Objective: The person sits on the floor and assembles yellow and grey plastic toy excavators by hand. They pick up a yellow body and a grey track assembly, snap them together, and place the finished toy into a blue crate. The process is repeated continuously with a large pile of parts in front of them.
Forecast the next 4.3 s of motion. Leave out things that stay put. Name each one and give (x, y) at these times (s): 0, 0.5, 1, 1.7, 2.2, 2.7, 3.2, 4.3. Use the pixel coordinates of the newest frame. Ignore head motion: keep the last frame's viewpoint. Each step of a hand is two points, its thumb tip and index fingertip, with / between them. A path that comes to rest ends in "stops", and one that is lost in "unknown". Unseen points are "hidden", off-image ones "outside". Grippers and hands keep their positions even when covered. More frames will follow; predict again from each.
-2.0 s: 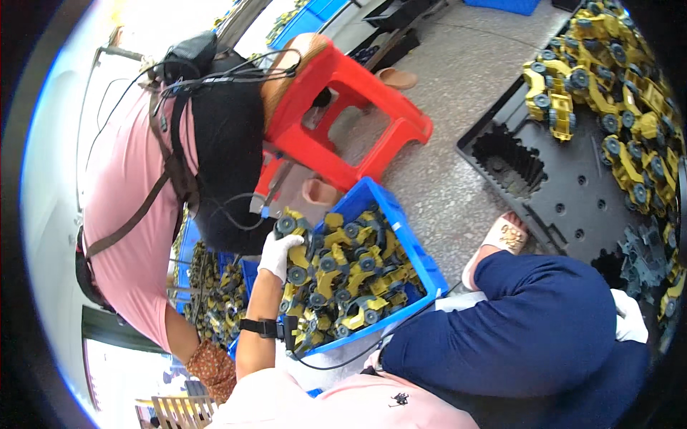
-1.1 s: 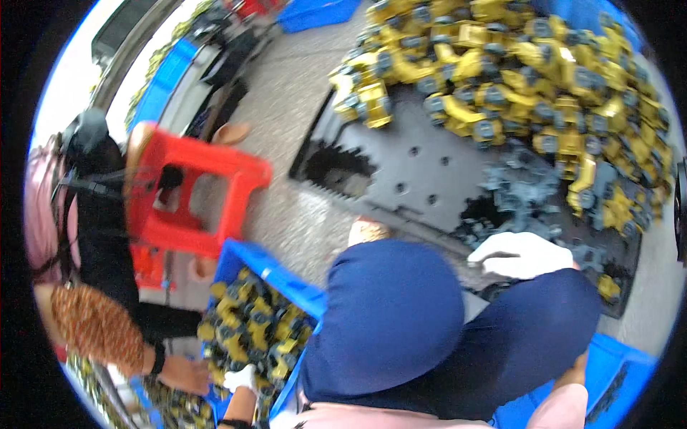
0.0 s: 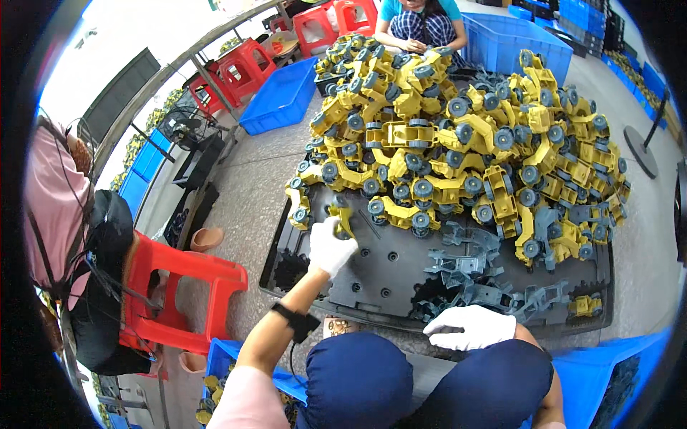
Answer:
yellow wheeled toy body: (341, 219) (399, 297) (407, 290) (381, 284) (418, 272) (428, 260) (429, 274) (426, 263)
grey plastic toy frame: (470, 239) (470, 239) (470, 239) (453, 237) (456, 256) (465, 231) (462, 239) (462, 277)
left hand: (346, 242)/(336, 227) (384, 271)/(405, 268) (404, 307)/(428, 277) (378, 291)/(398, 275) (421, 305)/(455, 256) (424, 285)/(442, 240) (425, 309)/(447, 262) (432, 291)/(437, 242)
right hand: (432, 342)/(425, 330) (415, 321)/(411, 286) (421, 296)/(412, 288) (457, 239)/(449, 229) (445, 264)/(457, 253) (472, 269)/(481, 233) (464, 268)/(482, 229) (447, 297)/(468, 245)

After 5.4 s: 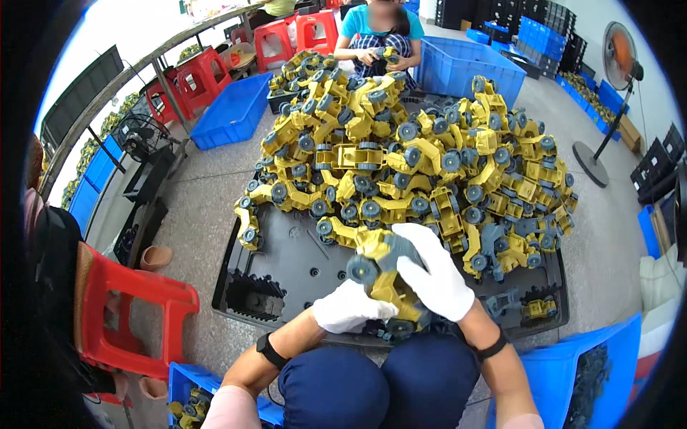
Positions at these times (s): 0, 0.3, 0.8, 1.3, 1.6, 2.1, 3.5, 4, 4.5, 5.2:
yellow wheeled toy body: (383, 281) (372, 271) (169, 331) outside outside hidden hidden hidden hidden hidden
grey plastic toy frame: (401, 263) (390, 252) (183, 313) outside hidden hidden hidden hidden hidden hidden
yellow wheeled toy body: (248, 224) (248, 224) (248, 224) (248, 224) (248, 224) (248, 224) (301, 288) (337, 299) (375, 304) (394, 292)
grey plastic toy frame: hidden hidden hidden hidden hidden hidden hidden (425, 290) (405, 291) (422, 283)
left hand: (392, 312)/(402, 278) (384, 305)/(395, 267) (166, 329)/(176, 307) outside outside (171, 412)/(150, 401) (290, 279)/(315, 279) (336, 299)/(349, 295) (389, 315)/(395, 294) (407, 302)/(413, 282)
right hand: (393, 272)/(398, 233) (384, 257)/(388, 222) (390, 319)/(377, 321) (411, 310)/(393, 316) (416, 316)/(397, 321) (405, 334)/(387, 333) (444, 305)/(450, 284) (417, 299)/(421, 285) (410, 291)/(413, 276) (418, 295)/(423, 270)

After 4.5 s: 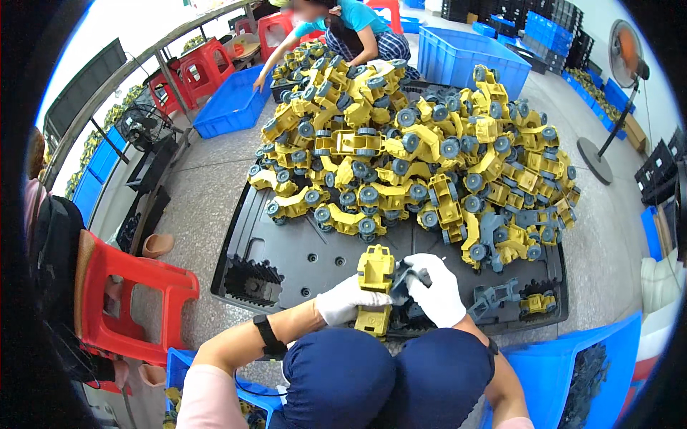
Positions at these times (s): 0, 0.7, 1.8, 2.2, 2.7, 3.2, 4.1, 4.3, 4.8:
yellow wheeled toy body: (375, 290) (394, 278) (394, 266) (395, 269) (396, 272) (306, 260) (231, 402) (242, 404) hidden
grey plastic toy frame: (406, 279) (423, 271) (423, 278) (420, 282) (414, 260) (326, 248) (242, 398) hidden hidden
left hand: (388, 302)/(396, 281) (406, 290)/(414, 270) (410, 282)/(399, 251) (410, 293)/(404, 259) (410, 305)/(418, 279) (312, 274)/(322, 252) (244, 404)/(215, 405) (262, 416)/(249, 421) (278, 306)/(276, 296)
right hand: (412, 279)/(415, 264) (418, 283)/(425, 257) (409, 299)/(430, 255) (407, 303)/(427, 257) (407, 267)/(416, 234) (391, 272)/(389, 254) (407, 331)/(395, 325) (406, 336)/(395, 330) (387, 327)/(382, 321)

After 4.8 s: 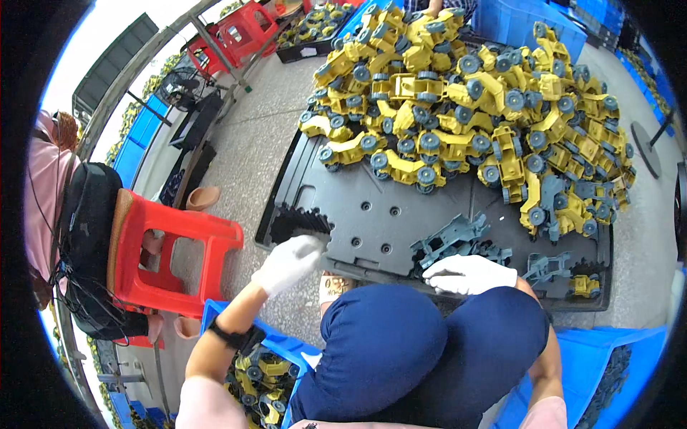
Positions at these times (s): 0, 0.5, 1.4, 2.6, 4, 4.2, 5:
yellow wheeled toy body: (406, 169) (405, 170) (416, 238) (426, 230) (441, 219) (440, 223) (432, 233)
grey plastic toy frame: (451, 238) (451, 238) (449, 247) (458, 239) (467, 240) (465, 245) (452, 237)
left hand: (316, 260)/(314, 250) (402, 174)/(395, 172) (426, 254)/(414, 227) (430, 229)/(442, 220) (440, 260)/(439, 197) stops
right hand: (431, 286)/(425, 279) (420, 284)/(415, 273) (456, 241)/(464, 220) (446, 257)/(456, 222) (457, 261)/(471, 235) (454, 264)/(464, 238) (446, 255)/(457, 227)

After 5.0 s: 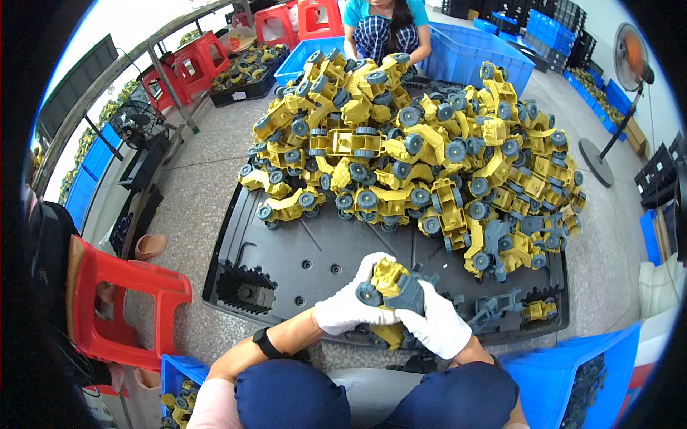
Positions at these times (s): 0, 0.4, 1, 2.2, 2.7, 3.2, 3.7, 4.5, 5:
yellow wheeled toy body: (385, 296) (395, 284) (180, 354) hidden hidden hidden hidden hidden hidden
grey plastic toy frame: (407, 294) (419, 268) (193, 346) hidden hidden hidden hidden hidden hidden
yellow wheeled toy body: (289, 206) (289, 206) (289, 206) (289, 206) (295, 206) (323, 246) (381, 298) (408, 306) (399, 292)
grey plastic toy frame: hidden hidden hidden (424, 284) (408, 279) (430, 276) (412, 281) (432, 281) (428, 285)
left hand: (397, 320)/(395, 257) (404, 264)/(402, 245) (171, 328)/(177, 324) (313, 258)/(318, 247) (278, 213)/(269, 202) (324, 232)/(310, 235) (397, 295)/(376, 282) (402, 285)/(414, 263) (408, 302)/(405, 259)
right hand: (401, 314)/(412, 284) (414, 273)/(426, 244) (400, 299)/(391, 292) (418, 292)/(437, 274) (408, 297)/(412, 271) (426, 293)/(440, 275) (405, 294)/(410, 277) (421, 292)/(434, 273) (411, 299)/(435, 268)

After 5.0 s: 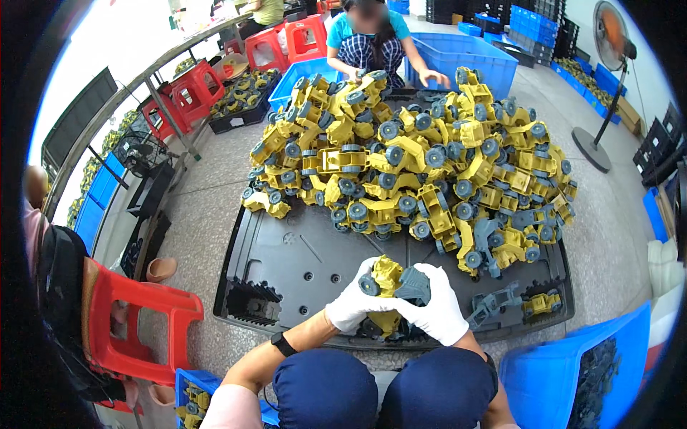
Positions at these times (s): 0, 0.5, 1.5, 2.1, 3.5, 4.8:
yellow wheeled toy body: (384, 294) (382, 282) (382, 288) (391, 294) (204, 408) hidden
grey plastic toy frame: (413, 286) (409, 288) (405, 299) (410, 278) hidden hidden
left hand: (395, 303)/(390, 264) (389, 307)/(381, 259) (388, 318)/(383, 268) (396, 293)/(403, 263) (209, 411)/(187, 398) (341, 234)/(326, 208)
right hand: (398, 301)/(419, 269) (397, 302)/(417, 268) (390, 316)/(408, 275) (402, 279)/(409, 252) (399, 311)/(395, 308) (399, 311)/(397, 295)

